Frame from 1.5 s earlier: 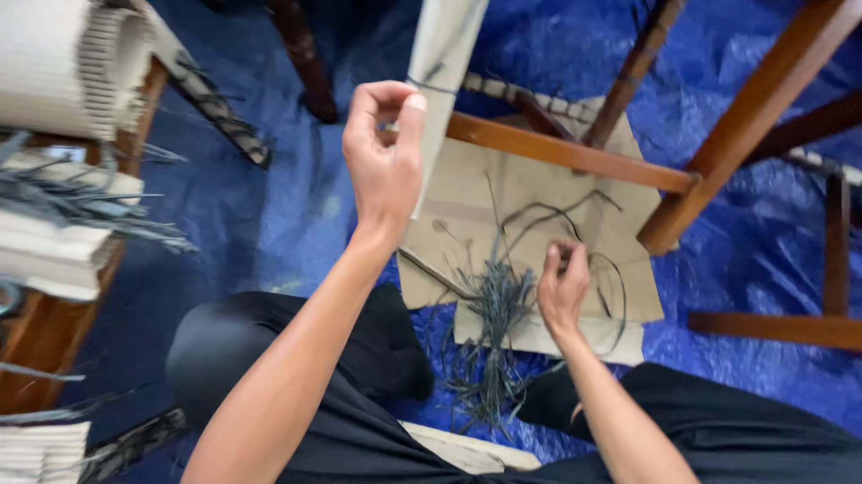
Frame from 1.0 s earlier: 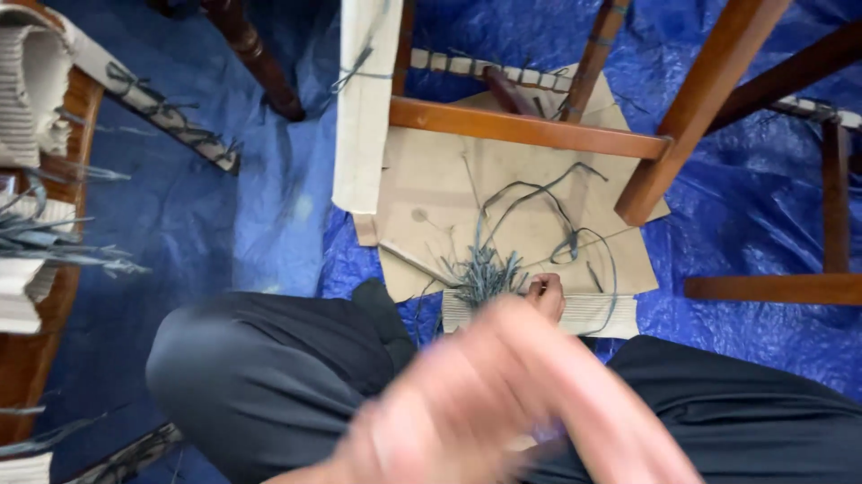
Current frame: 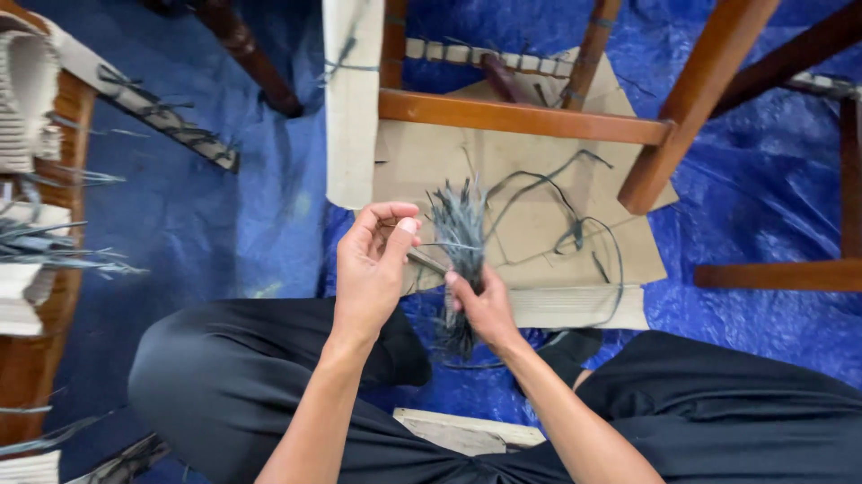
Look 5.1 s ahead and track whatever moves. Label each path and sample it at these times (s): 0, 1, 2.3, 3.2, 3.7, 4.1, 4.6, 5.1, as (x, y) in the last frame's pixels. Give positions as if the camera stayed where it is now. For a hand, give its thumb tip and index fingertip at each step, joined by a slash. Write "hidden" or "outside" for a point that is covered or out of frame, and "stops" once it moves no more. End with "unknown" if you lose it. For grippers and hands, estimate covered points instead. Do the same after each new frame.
bundle of gray plastic strings: (462, 266) (467, 251) (463, 314) stops
single gray plastic string: hidden hidden (446, 275) (437, 203) (419, 186) (347, 127) (320, 121) (337, 128)
left hand: (411, 223)/(413, 214) (430, 240)/(435, 259) (290, 191)/(348, 179) (341, 116)/(368, 137) (349, 113)/(373, 116) (308, 95)/(330, 103) (284, 102)/(292, 104) (321, 149)/(316, 137)
right hand: (449, 277)/(451, 274) (467, 273)/(473, 256) (452, 282)/(441, 291) (401, 141)/(394, 139) (399, 139)/(393, 137) (411, 156)/(408, 174) (418, 156)/(419, 162) (359, 115)/(372, 109)

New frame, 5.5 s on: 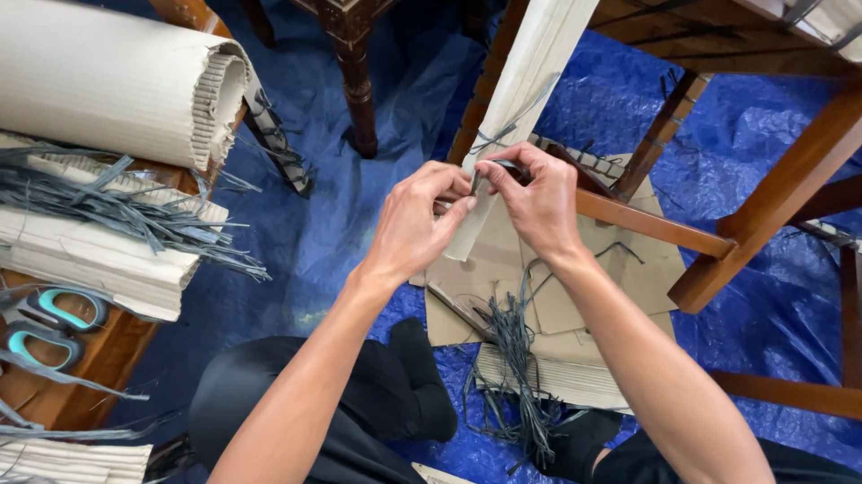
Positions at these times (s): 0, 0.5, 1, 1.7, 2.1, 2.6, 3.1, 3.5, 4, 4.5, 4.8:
left hand: (472, 200)/(467, 190) (496, 182)/(493, 182) (482, 181)/(473, 174) (452, 184)/(468, 175) (466, 178)/(455, 184) (450, 160)/(450, 164) (443, 150)/(440, 154) (449, 176)/(441, 180) (484, 172)/(472, 153) (473, 191)/(474, 168) (473, 183)/(466, 173)
right hand: (479, 164)/(485, 163) (493, 162)/(495, 157) (488, 182)/(488, 173) (473, 188)/(472, 182) (484, 194)/(481, 180) (487, 195)/(491, 184) (500, 198)/(505, 197) (479, 168)/(482, 173) (480, 181)/(481, 174) (487, 166)/(486, 164) (480, 164)/(486, 160)

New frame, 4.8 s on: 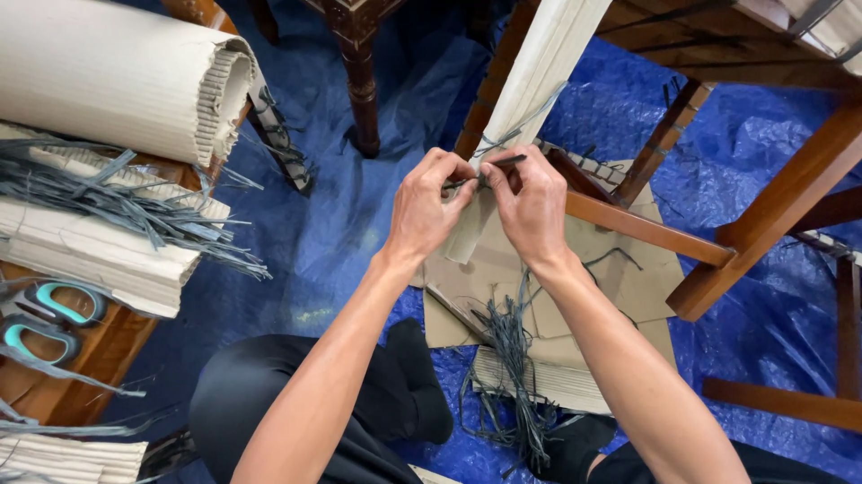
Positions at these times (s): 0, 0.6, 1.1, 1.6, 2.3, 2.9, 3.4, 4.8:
bundle of gray plastic strings: (513, 366) (513, 366) (513, 366) (513, 366) (513, 366) (513, 366) (513, 366) (535, 310)
left hand: (475, 184)/(469, 174) (470, 181)/(470, 172) (471, 180)/(469, 173) (472, 184)/(470, 175) (453, 173)/(441, 175) (468, 188)/(463, 182) (458, 191)/(451, 189) (473, 180)/(472, 177)
right hand: (483, 165)/(489, 161) (485, 186)/(488, 179) (479, 189)/(485, 182) (481, 184)/(489, 176) (484, 184)/(485, 178) (470, 175)/(478, 173) (494, 164)/(506, 170) (522, 324)/(531, 318)

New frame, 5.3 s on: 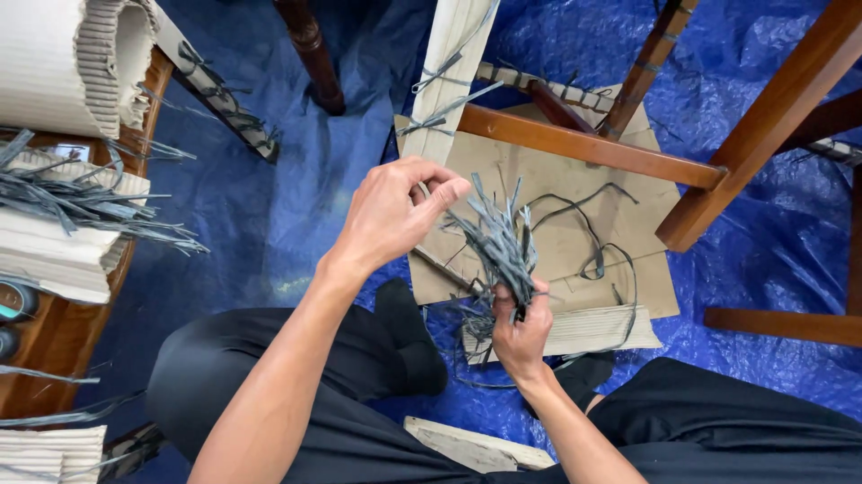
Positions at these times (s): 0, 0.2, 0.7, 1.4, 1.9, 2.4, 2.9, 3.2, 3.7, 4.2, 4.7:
bundle of gray plastic strings: (506, 266) (501, 269) (496, 276) (482, 311) (464, 334) stops
single gray plastic string: hidden hidden (464, 191) (417, 155) (445, 217) (450, 178) (405, 152) (405, 153) (397, 169) (407, 195) (412, 179)
left hand: (465, 187)/(456, 184) (468, 187)/(452, 196) (454, 169)/(452, 179) (361, 99)/(374, 108) (427, 155)/(435, 171) (391, 147)/(394, 143) (392, 139)/(407, 144) (349, 130)/(367, 135) (402, 173)/(399, 169) (425, 195)/(419, 180) (396, 175)/(413, 156)
right hand: (504, 286)/(513, 279) (501, 291)/(510, 283) (494, 292)/(505, 276) (488, 317)/(495, 307) (452, 249)/(459, 214) (465, 181)/(455, 185) (444, 172)/(434, 165) (478, 188)/(469, 180) (454, 192)/(443, 179) (424, 190)/(402, 161) (424, 185)/(406, 173)

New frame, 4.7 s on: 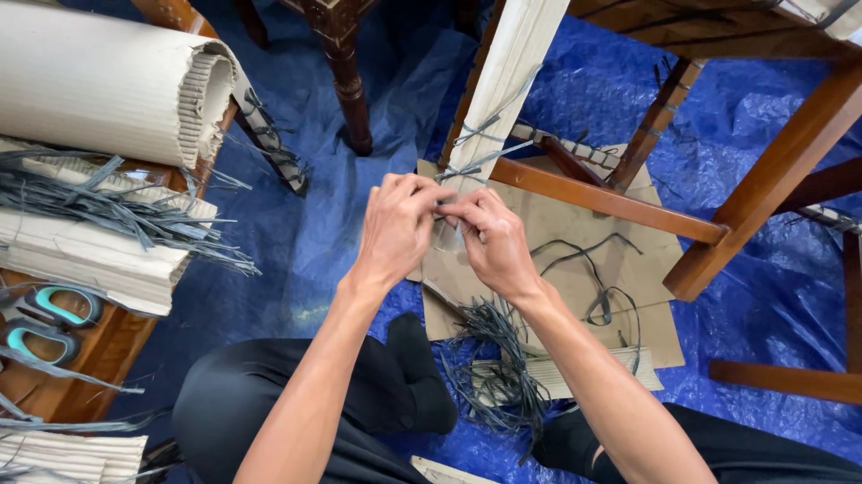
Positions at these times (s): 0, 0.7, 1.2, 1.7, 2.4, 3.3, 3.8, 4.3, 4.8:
single gray plastic string: (446, 215) (446, 207) (450, 204) (440, 212) (445, 199) (441, 202) (447, 199) (441, 196) (433, 195)
left hand: (432, 210)/(448, 195) (433, 192)/(438, 197) (405, 163)/(411, 175) (437, 198)/(432, 203) (442, 203)/(441, 184) (440, 199)/(439, 192) (447, 209)/(435, 206) (444, 210)/(439, 204) (440, 207)/(436, 200)
right hand: (456, 221)/(442, 210) (454, 219)/(459, 211) (477, 227)/(482, 230) (440, 192)/(443, 194) (453, 190)/(455, 190) (450, 207)/(453, 196) (455, 204)/(457, 202) (452, 200)/(454, 198) (445, 192)/(450, 194)

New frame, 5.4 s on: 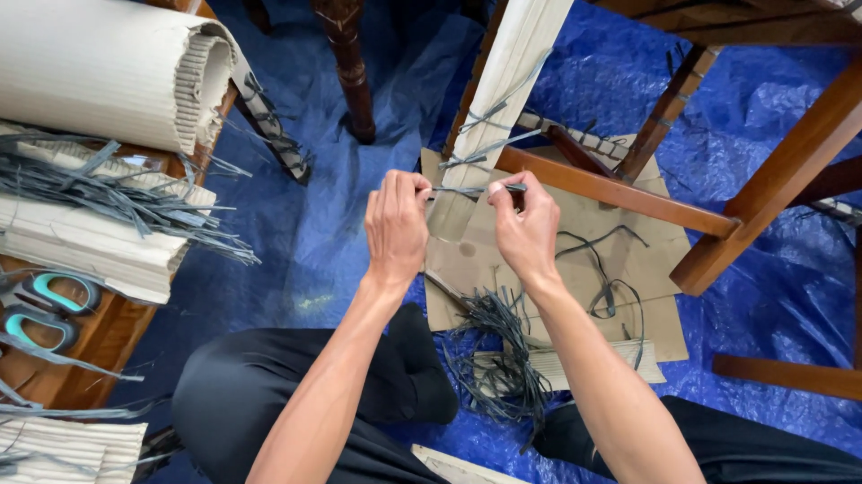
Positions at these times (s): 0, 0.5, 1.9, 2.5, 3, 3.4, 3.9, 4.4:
bundle of gray plastic strings: (505, 350) (505, 350) (538, 288) (552, 347) stops
single gray plastic string: hidden hidden hidden (479, 260) (610, 183) (541, 94) (536, 78) (524, 61)
left hand: (429, 191)/(422, 186) (409, 178)/(400, 171) (486, 227)/(481, 223) (461, 236)/(454, 237) (432, 169)/(427, 165) (482, 53)/(488, 97) (455, 31)/(455, 43) (526, 60)/(531, 43)
right hand: (495, 183)/(497, 190) (542, 270)/(556, 274) (531, 306)/(538, 291) (519, 298)/(542, 255) (624, 217)/(598, 234) (539, 94)/(529, 96) (581, 94)/(597, 106) (549, 65)/(558, 66)

